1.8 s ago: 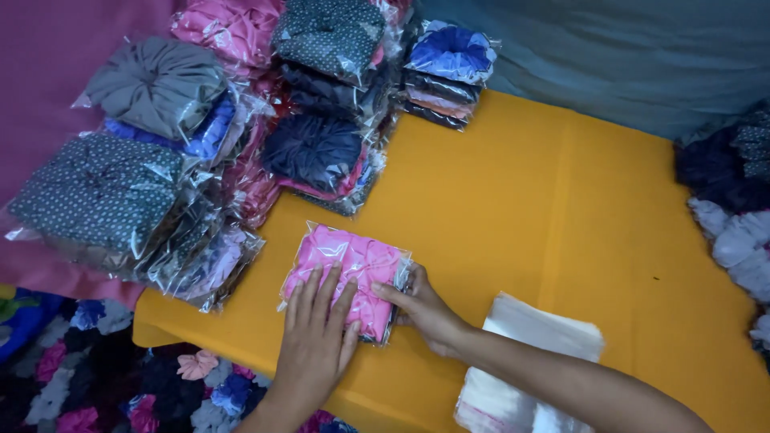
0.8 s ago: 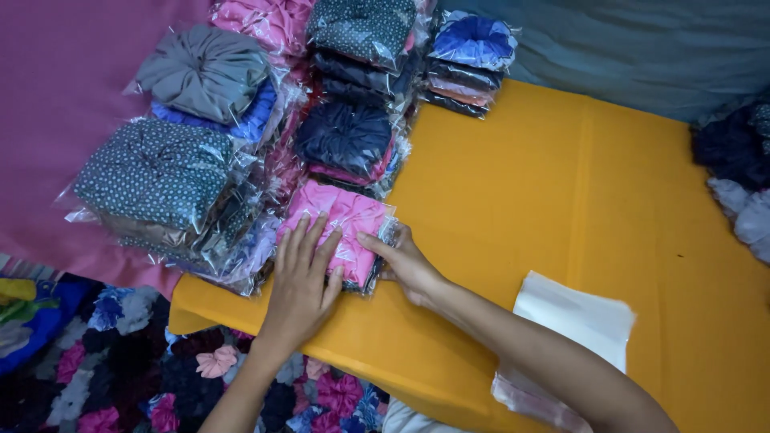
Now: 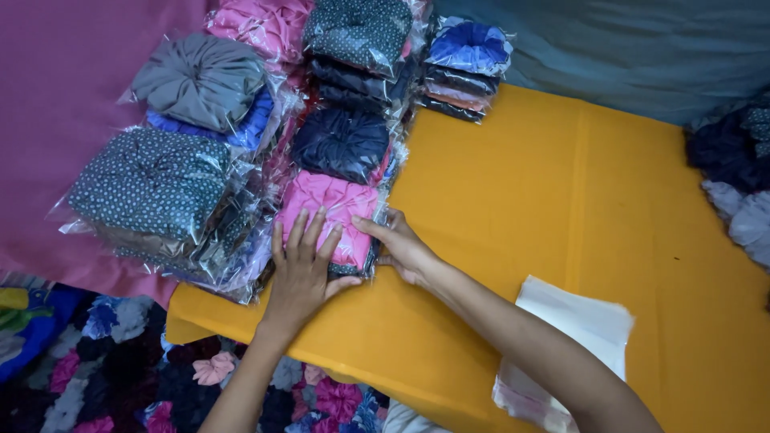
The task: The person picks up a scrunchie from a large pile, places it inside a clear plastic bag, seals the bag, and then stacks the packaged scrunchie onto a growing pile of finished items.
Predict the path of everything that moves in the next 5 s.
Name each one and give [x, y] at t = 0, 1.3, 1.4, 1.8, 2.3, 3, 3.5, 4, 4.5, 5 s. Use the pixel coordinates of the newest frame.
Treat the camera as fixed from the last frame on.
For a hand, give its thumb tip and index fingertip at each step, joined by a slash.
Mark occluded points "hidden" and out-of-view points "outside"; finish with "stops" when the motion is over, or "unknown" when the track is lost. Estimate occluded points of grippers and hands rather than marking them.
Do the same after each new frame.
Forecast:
blue-topped stack of bagged scrunchies: [464, 64] [464, 64] [464, 64] [464, 64] [464, 64] [464, 64] [464, 64] [461, 57] [484, 105] [487, 145]
left hand: [364, 283]/[341, 225] [425, 273]/[413, 196] [447, 264]/[436, 189] [502, 172]/[490, 122] [496, 62]/[493, 37] [485, 49]/[487, 24] [483, 51]/[485, 28] [482, 59]/[485, 36] [471, 82]/[472, 74] [475, 124]/[444, 119]
right hand: [352, 216]/[378, 212] [415, 180]/[438, 184] [428, 175]/[449, 178] [491, 145]/[499, 154] [516, 88]/[520, 96] [494, 67]/[489, 72] [527, 4]/[507, 44] [486, 30]/[491, 55] [506, 87]/[507, 105] [515, 130]/[516, 145]

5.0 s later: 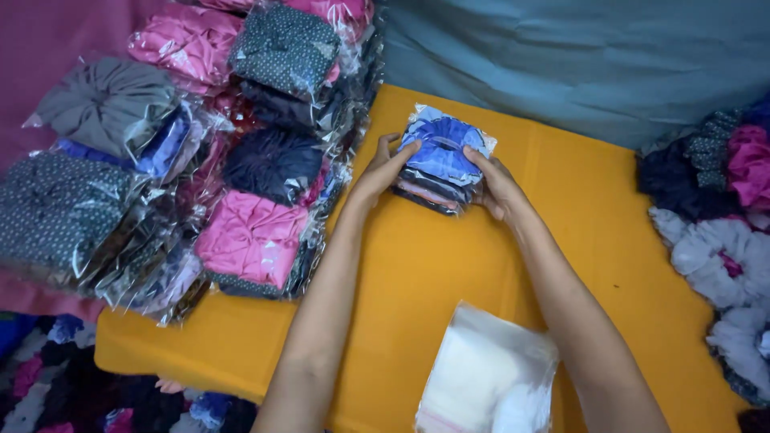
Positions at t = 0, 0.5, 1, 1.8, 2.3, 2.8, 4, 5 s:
blue-topped stack of bagged scrunchies: [443, 159] [446, 184] [419, 171] [289, 139] [281, 134] [272, 131] [262, 122] [262, 122]
left hand: [421, 139]/[397, 133] [414, 171]/[399, 166] [371, 172]/[354, 158] [219, 137]/[225, 134] [221, 159]/[191, 138] [302, 157]/[269, 112] [222, 141]/[195, 102] [223, 148]/[212, 109]
right hand: [463, 146]/[470, 159] [468, 177]/[475, 187] [436, 166]/[453, 167] [304, 136]/[305, 142] [309, 120]/[303, 139] [291, 117]/[323, 114] [261, 138]/[273, 89] [244, 162]/[229, 119]

